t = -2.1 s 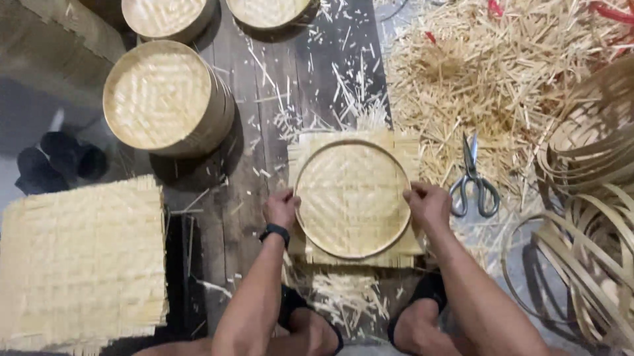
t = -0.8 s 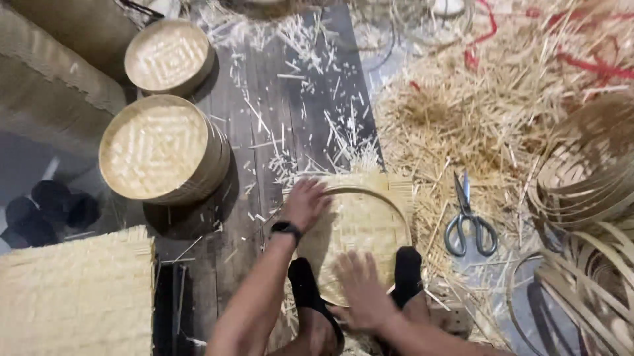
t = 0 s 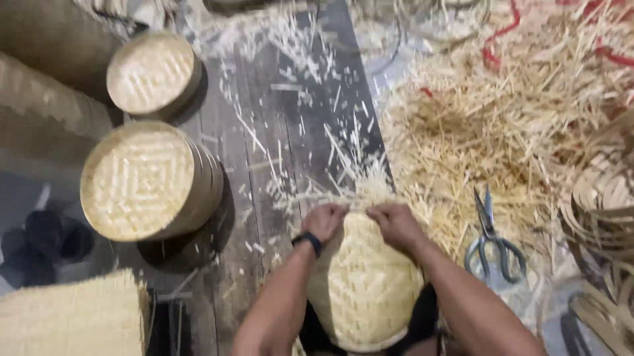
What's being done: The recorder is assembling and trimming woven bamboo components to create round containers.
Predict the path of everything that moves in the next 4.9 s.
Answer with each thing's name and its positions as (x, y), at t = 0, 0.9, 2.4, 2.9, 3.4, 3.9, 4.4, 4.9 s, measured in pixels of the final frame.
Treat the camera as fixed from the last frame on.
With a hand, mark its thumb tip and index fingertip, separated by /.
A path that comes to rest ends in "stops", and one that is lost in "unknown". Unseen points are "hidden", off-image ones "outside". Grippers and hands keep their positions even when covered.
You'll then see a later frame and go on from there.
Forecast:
round wooden mold: hidden hidden (359, 259) (363, 282) (355, 272) (358, 275) (358, 274) (360, 280)
metal scissors: (489, 238) (489, 238) (489, 238) (483, 234) (463, 242) (505, 304) (497, 219) (437, 286)
left hand: (346, 201)/(340, 209) (321, 213)/(318, 211) (246, 259)/(270, 248) (365, 251)/(322, 242) (389, 276)/(372, 243) (393, 279)/(374, 246) (391, 287)/(377, 245) (400, 261)/(347, 253)
right hand: (369, 208)/(367, 209) (399, 218)/(399, 233) (459, 243)/(432, 247) (467, 262)/(490, 251) (461, 282)/(471, 269) (485, 301)/(491, 304) (499, 220)/(508, 229) (434, 300)/(449, 281)

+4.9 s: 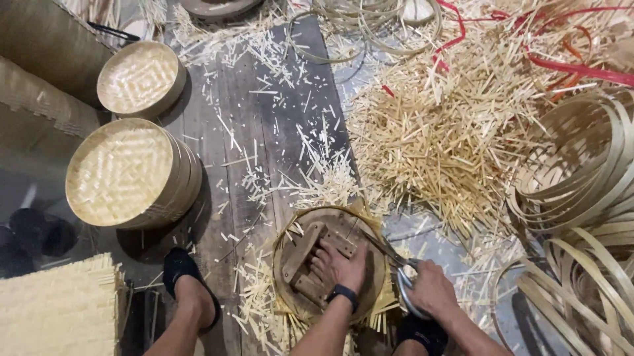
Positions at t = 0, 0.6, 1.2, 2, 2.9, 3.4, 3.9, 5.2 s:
woven bamboo mat: (330, 265) (328, 268) (332, 276) (331, 278) (321, 277) (327, 281) (324, 276) (323, 274)
bamboo hoop: (330, 265) (328, 267) (333, 274) (331, 278) (321, 277) (328, 281) (325, 276) (323, 275)
round wooden mold: (330, 264) (328, 265) (333, 273) (331, 276) (321, 277) (328, 280) (325, 276) (323, 275)
metal scissors: (398, 264) (407, 250) (382, 238) (393, 240) (391, 245) (380, 240) stops
left hand: (366, 244)/(319, 240) (371, 261)/(327, 240) (378, 281)/(336, 248) (356, 307)/(344, 261) (359, 273)/(320, 240) (361, 304)/(345, 247) (343, 313)/(349, 261) (359, 307)/(336, 261)
right hand: (399, 280)/(413, 263) (410, 261)/(424, 254) (395, 250)/(407, 237) (400, 249)/(409, 236) (397, 258)/(408, 246) (384, 252)/(403, 245) (391, 247)/(399, 236) (394, 247)/(401, 242)

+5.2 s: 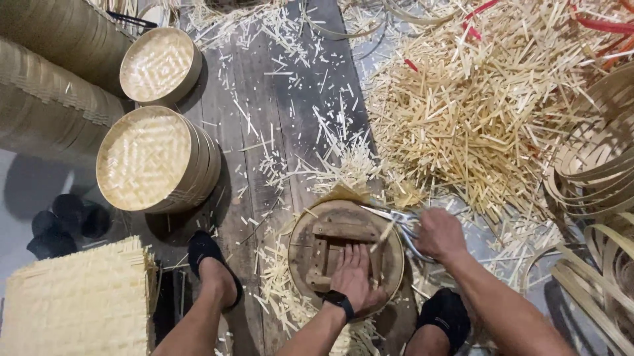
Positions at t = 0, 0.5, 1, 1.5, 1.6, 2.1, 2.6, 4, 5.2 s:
woven bamboo mat: (346, 257) (346, 261) (350, 264) (350, 263) (349, 268) (350, 267) (353, 268) (354, 275) (361, 256)
bamboo hoop: (346, 258) (346, 261) (350, 264) (350, 263) (349, 268) (350, 267) (353, 268) (354, 275) (361, 256)
round wooden mold: (346, 258) (345, 261) (350, 264) (350, 263) (349, 268) (351, 267) (353, 269) (356, 279) (361, 256)
metal scissors: (402, 221) (414, 233) (413, 249) (407, 228) (414, 233) (419, 247) (421, 235) (461, 225) (461, 225)
left hand: (382, 291)/(359, 245) (348, 285)/(364, 257) (361, 311)/(368, 265) (357, 291)/(368, 265) (352, 298)/(368, 275) (356, 298)/(368, 275) (353, 298)/(368, 280) (381, 216)/(372, 216) (329, 299)/(321, 300)
right hand: (419, 232)/(426, 227) (425, 237)/(434, 237) (418, 264)/(439, 253) (421, 242)/(428, 238) (428, 251)/(436, 239) (429, 261)/(440, 260) (440, 247)/(446, 239) (406, 260)/(410, 263) (413, 277)/(417, 280)

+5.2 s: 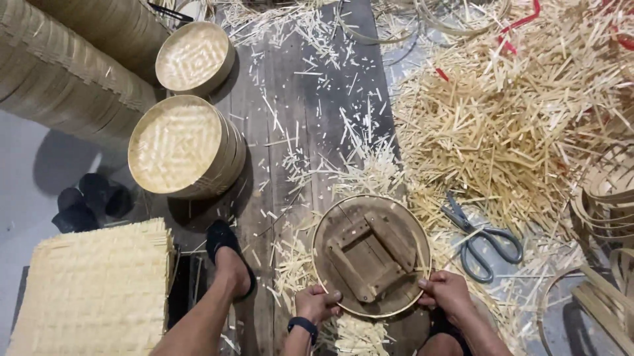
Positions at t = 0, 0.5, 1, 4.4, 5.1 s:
woven bamboo mat: (371, 256) (377, 223) (350, 255) (311, 38) (311, 38)
bamboo hoop: (371, 256) (379, 224) (350, 255) (311, 38) (311, 38)
round wooden mold: (371, 256) (387, 240) (472, 266) hidden hidden
straw hand broom: hidden hidden hidden (329, 224) (612, 100)
left hand: (338, 294)/(329, 294) (355, 264)/(345, 247) (327, 299)/(330, 297) unknown
right hand: (421, 281)/(425, 284) (385, 256)/(388, 245) (513, 290)/(508, 276) (357, 207)/(366, 227) (593, 161)/outside

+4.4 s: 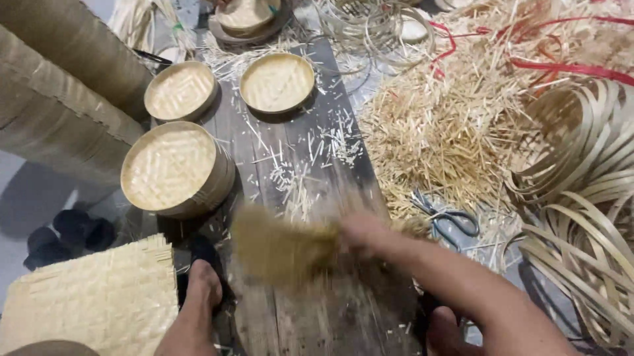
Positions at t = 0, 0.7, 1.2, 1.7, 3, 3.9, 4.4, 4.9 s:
round wooden mold: hidden hidden (268, 239) (341, 251) (335, 245) (335, 245) (335, 245) hidden
straw hand broom: (307, 242) (498, 130) (492, 116) stops
woven bamboo mat: (91, 301) (91, 301) (91, 301) (91, 301) (112, 321) (346, 246) (368, 231) (346, 232)
right hand: (332, 220)/(341, 237) (488, 170)/(513, 156) (381, 248)/(377, 239) (383, 256)/(386, 254) (406, 278)/(402, 284) (393, 248)/(403, 241) (354, 271)/(346, 245) (355, 259)/(347, 238)

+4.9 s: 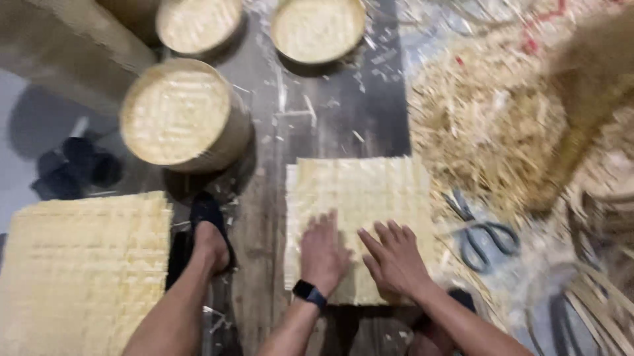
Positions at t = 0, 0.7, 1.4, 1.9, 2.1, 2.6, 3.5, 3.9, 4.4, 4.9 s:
woven bamboo mat: (361, 229) (361, 223) (365, 242) stops
bamboo hoop: hidden outside (623, 183) (426, 277) (424, 281) (459, 313) (386, 215) (381, 197) (362, 235) (359, 232)
left hand: (350, 252)/(331, 211) (366, 274)/(353, 231) (431, 193)/(458, 188) (332, 215)/(338, 237) (331, 224)/(338, 244) (372, 216)/(375, 245) (289, 192)/(301, 207) (283, 202)/(295, 216) (298, 229)/(295, 233) (300, 233)/(294, 227)
right hand: (366, 259)/(362, 232) outside (553, 304)/(552, 306) (471, 174)/(488, 211) (473, 181)/(468, 199) (404, 214)/(444, 227) (483, 208)/(474, 184) (477, 212)/(478, 183) (425, 235)/(429, 219) (419, 230)/(426, 223)

